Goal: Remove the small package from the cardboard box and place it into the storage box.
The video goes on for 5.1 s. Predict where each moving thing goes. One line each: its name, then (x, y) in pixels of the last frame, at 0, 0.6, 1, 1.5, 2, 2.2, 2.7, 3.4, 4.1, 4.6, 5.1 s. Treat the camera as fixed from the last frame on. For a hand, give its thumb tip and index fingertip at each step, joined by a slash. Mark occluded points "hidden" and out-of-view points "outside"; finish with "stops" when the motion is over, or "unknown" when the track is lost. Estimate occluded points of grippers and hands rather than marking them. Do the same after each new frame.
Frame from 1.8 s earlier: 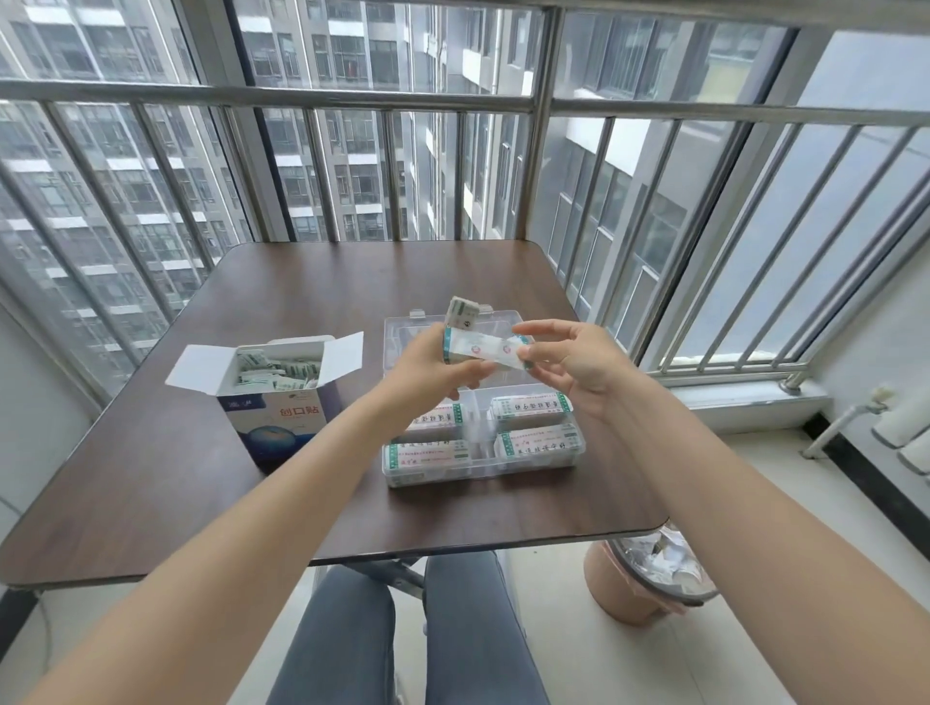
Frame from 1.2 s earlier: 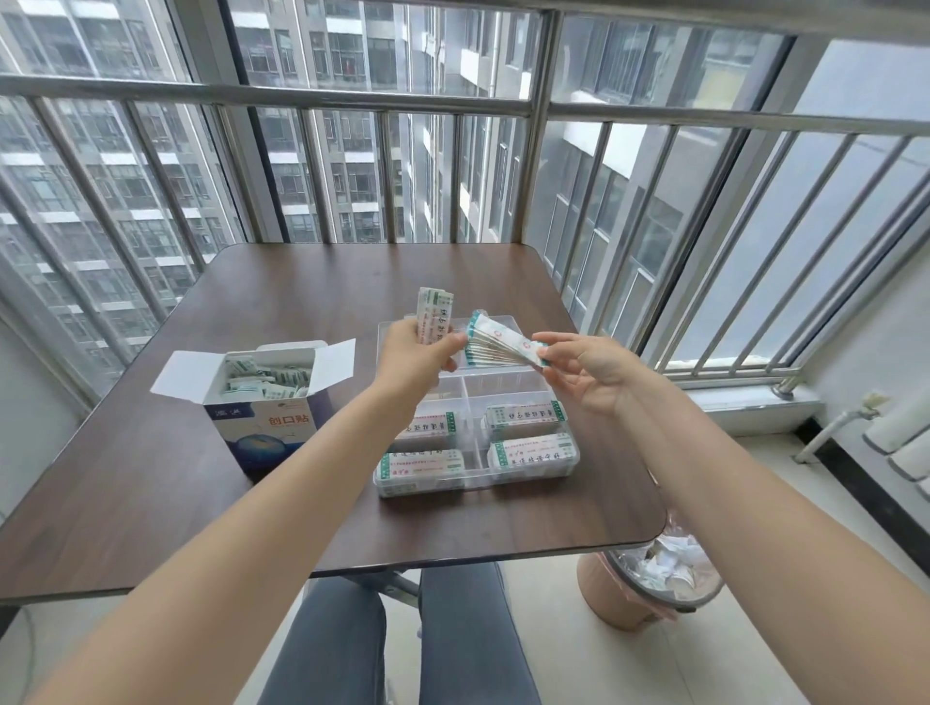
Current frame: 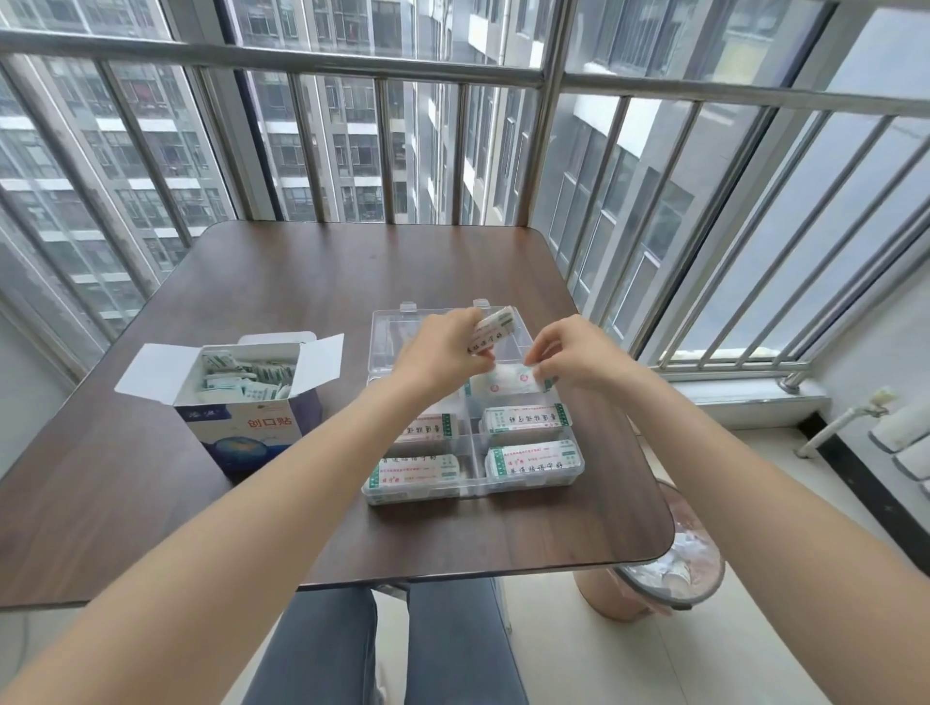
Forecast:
stack of wrapped adhesive bandages: (509, 379) (502, 389) (500, 391) (498, 391) (493, 392) (493, 390) (506, 388) stops
bunch of wrapped adhesive bandages: (491, 330) (496, 358) (497, 373) (496, 373) (487, 336) (490, 329) (481, 328) (470, 357) (433, 334) (404, 337) (401, 350)
wrapped adhesive bandage: hidden hidden hidden hidden hidden hidden hidden hidden (473, 374) (463, 370) (411, 401)
left hand: (489, 359)/(481, 346) (478, 378)/(470, 359) (466, 373)/(473, 363) (473, 378)/(475, 362) (496, 363)/(472, 355) (489, 336)/(489, 354) (485, 343)/(493, 332) (482, 354)/(487, 359) (448, 364)/(448, 341) (380, 362)/(395, 348) (385, 363)/(393, 361)
right hand: (541, 380)/(529, 370) (529, 375)/(519, 374) (528, 379)/(522, 380) (525, 380)/(518, 374) (522, 375)/(509, 370) (523, 364)/(508, 358) (519, 344)/(501, 334) (483, 365)/(491, 345) (477, 364)/(484, 347) (474, 351)/(481, 355) (414, 378)/(438, 374)

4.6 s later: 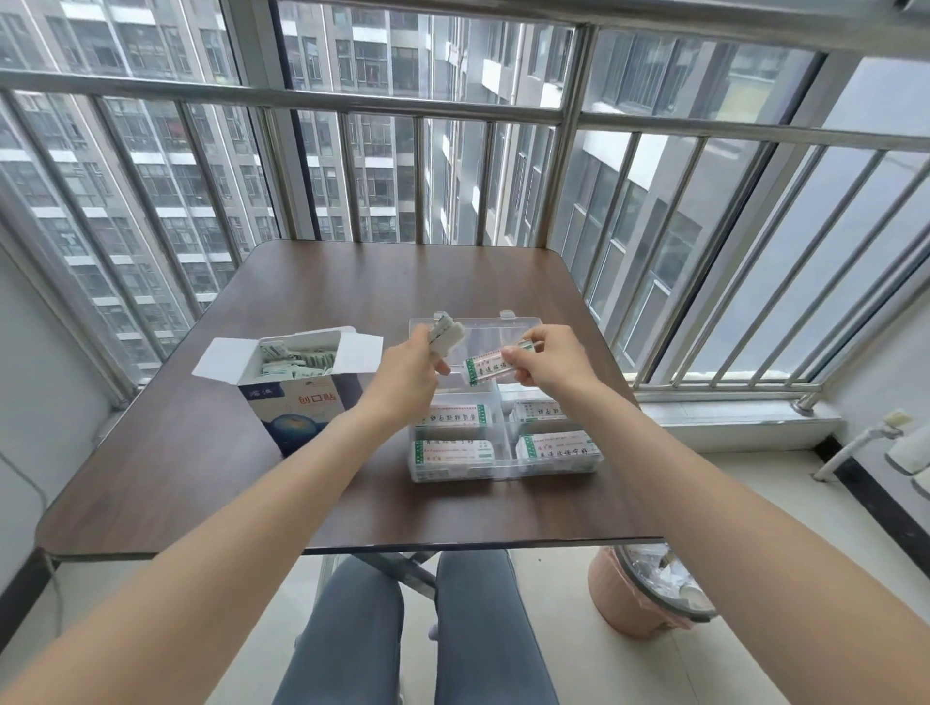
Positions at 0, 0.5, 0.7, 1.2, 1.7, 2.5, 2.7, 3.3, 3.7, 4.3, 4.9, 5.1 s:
bunch of wrapped adhesive bandages: (443, 336) (439, 348) (436, 349) (432, 346) (453, 340) (416, 328) (417, 330) (434, 337) (427, 331) (429, 335) (472, 340) (442, 322)
wrapped adhesive bandage: (497, 363) (448, 392) (447, 394) (446, 397) (459, 401) hidden hidden hidden hidden hidden hidden hidden
wrapped adhesive bandage: hidden hidden hidden hidden hidden hidden hidden hidden (461, 378) (455, 397) stops
left hand: (422, 357)/(434, 346) (426, 359)/(431, 358) (419, 360)/(427, 361) (421, 359)/(424, 360) (451, 354)/(463, 345) (409, 339)/(416, 343) (409, 340)/(419, 343) (435, 344)/(440, 341) (417, 325)/(429, 348) (430, 335)/(440, 345) (466, 339)/(477, 356) (437, 322)/(451, 343)
right hand: (505, 349)/(511, 353) (450, 374)/(470, 371) (460, 371)/(467, 374) (463, 379)/(466, 368) (473, 341)/(474, 334) (469, 379)/(462, 376) (462, 376)/(448, 380) (469, 341)/(458, 333) (484, 367)/(479, 366) (467, 375)/(470, 370) (482, 328)/(475, 348) (491, 359)/(492, 355)

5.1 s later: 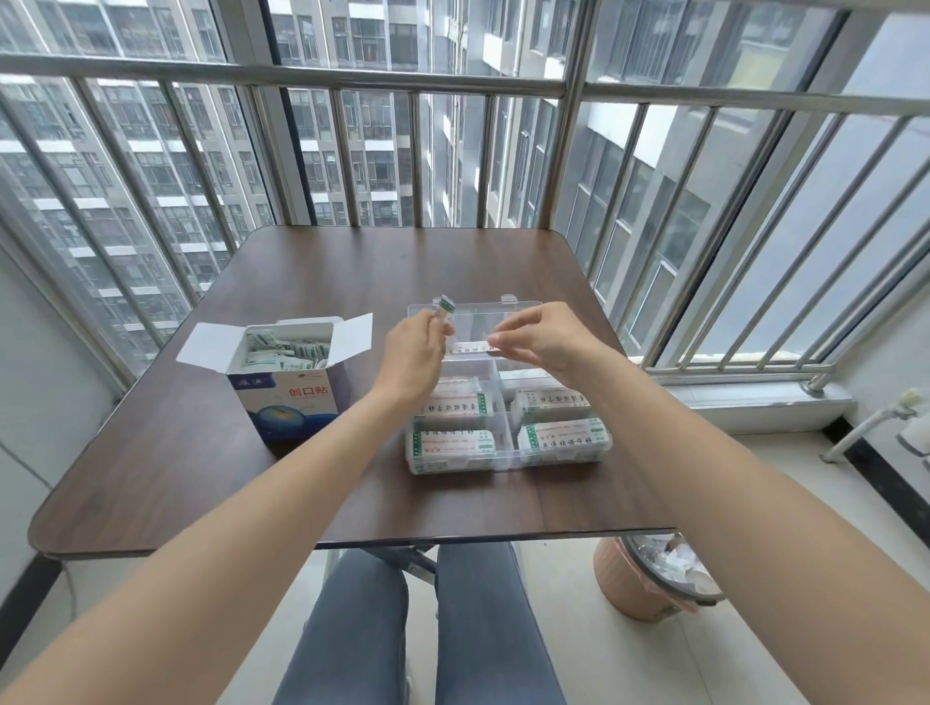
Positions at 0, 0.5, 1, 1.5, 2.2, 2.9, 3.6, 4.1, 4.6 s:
bunch of wrapped adhesive bandages: (440, 308) (438, 308) (434, 326) (459, 342) (455, 379) (466, 383) hidden hidden hidden
wrapped adhesive bandage: (472, 347) (452, 376) (457, 385) (457, 385) hidden hidden hidden hidden hidden
left hand: (436, 308)/(451, 330) (421, 316)/(434, 331) (441, 332)/(451, 334) (453, 345)/(452, 337) (423, 362)/(443, 363) (446, 358)/(454, 350) (286, 410)/(277, 309) (262, 426)/(273, 327) (259, 437)/(261, 335)
right hand: (492, 346)/(493, 342) (476, 366)/(466, 363) (475, 321)/(471, 334) (474, 340)/(482, 340) (484, 359)/(474, 354) (468, 360)/(468, 355) (325, 349)/(328, 334) (248, 404)/(241, 400) (260, 408)/(250, 406)

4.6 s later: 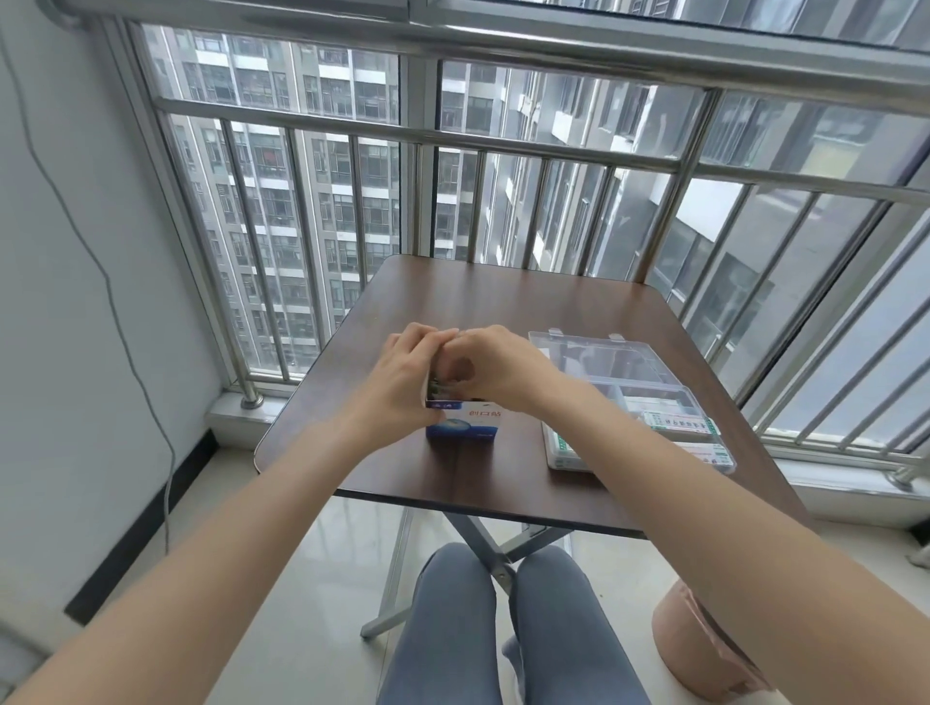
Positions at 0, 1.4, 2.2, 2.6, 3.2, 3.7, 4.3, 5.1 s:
bunch of wrapped adhesive bandages: hidden hidden (465, 348) (511, 304) (600, 331) (622, 354) (629, 357) (612, 338)
left hand: (442, 413)/(456, 331) (440, 416)/(449, 332) (438, 389)/(447, 310) (500, 295)/(489, 258) (607, 330)/(614, 335) (634, 367)/(633, 359) (643, 362)/(645, 360) (624, 350)/(625, 354)
right hand: (451, 388)/(445, 385) (467, 391)/(455, 391) (481, 327)/(480, 322) (532, 300)/(526, 290) (621, 344)/(620, 325) (645, 369)/(647, 336) (650, 361)/(649, 335) (636, 369)/(645, 360)

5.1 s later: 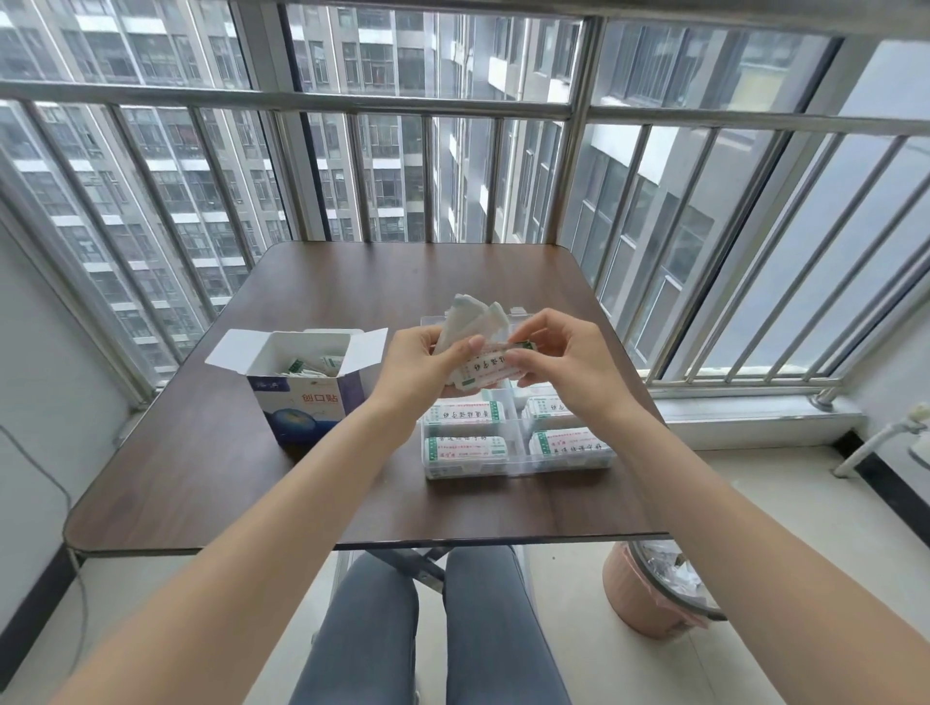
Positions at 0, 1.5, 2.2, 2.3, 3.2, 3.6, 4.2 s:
bunch of wrapped adhesive bandages: (472, 327) (447, 318) (434, 335) (436, 333) (470, 354) (463, 331) (460, 327)
wrapped adhesive bandage: (491, 365) (460, 381) (455, 394) (453, 393) hidden hidden hidden
left hand: (486, 340)/(486, 345) (435, 328)/(440, 335) (424, 343)/(430, 347) (424, 341)/(435, 343) (462, 345)/(486, 355) (465, 332)/(482, 347) (463, 350)/(469, 350)
right hand: (504, 358)/(512, 348) (468, 372)/(470, 369) (469, 374)/(473, 368) (470, 376)/(471, 373) (485, 347)/(488, 338) (489, 352)/(494, 342) (501, 340)/(502, 349)

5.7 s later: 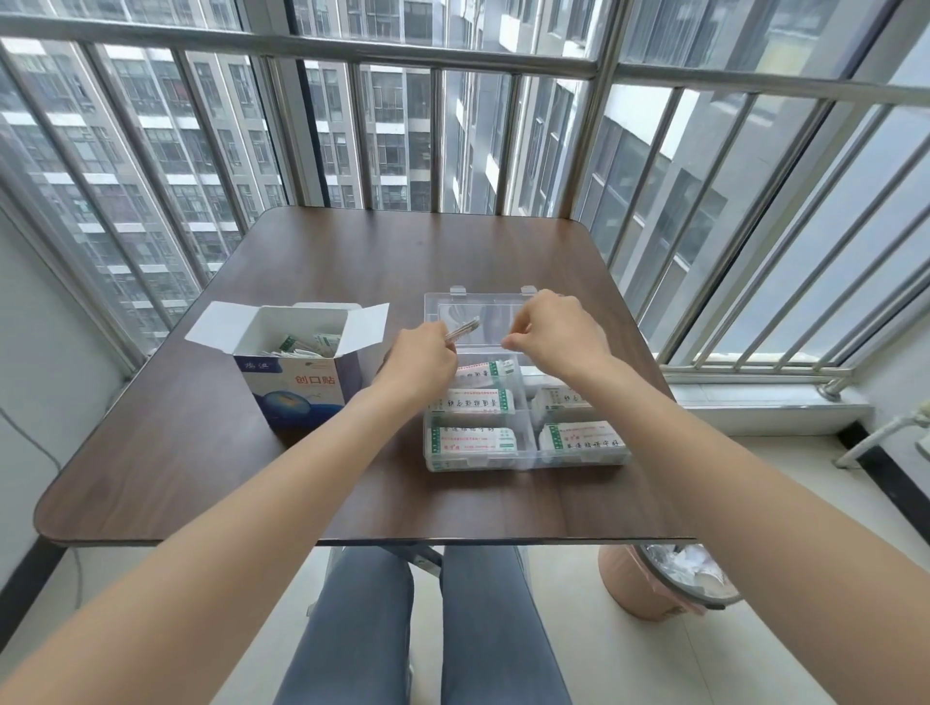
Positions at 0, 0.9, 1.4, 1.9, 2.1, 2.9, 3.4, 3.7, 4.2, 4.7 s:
bunch of wrapped adhesive bandages: (462, 331) (468, 333) (467, 330) (463, 330) (456, 331) (465, 311) (449, 294) (451, 292) (481, 318) (466, 302)
wrapped adhesive bandage: hidden hidden hidden hidden hidden (506, 336) (466, 368) (462, 380) (466, 378) (470, 377)
left hand: (430, 347)/(447, 356) (440, 346)/(456, 355) (434, 344)/(455, 354) (431, 345)/(451, 357) (428, 346)/(442, 356) (456, 324)/(478, 344) (439, 301)/(454, 324) (444, 301)/(462, 327) (494, 328)/(500, 333) (472, 310)/(487, 330)
right hand: (507, 336)/(511, 339) (511, 358)/(511, 369) (513, 350)/(513, 363) (502, 357)/(506, 363) (499, 353)/(503, 366) (517, 324)/(511, 311) (484, 350)/(474, 345) (477, 359)/(472, 358) (497, 309)/(507, 308) (517, 286)/(513, 305)

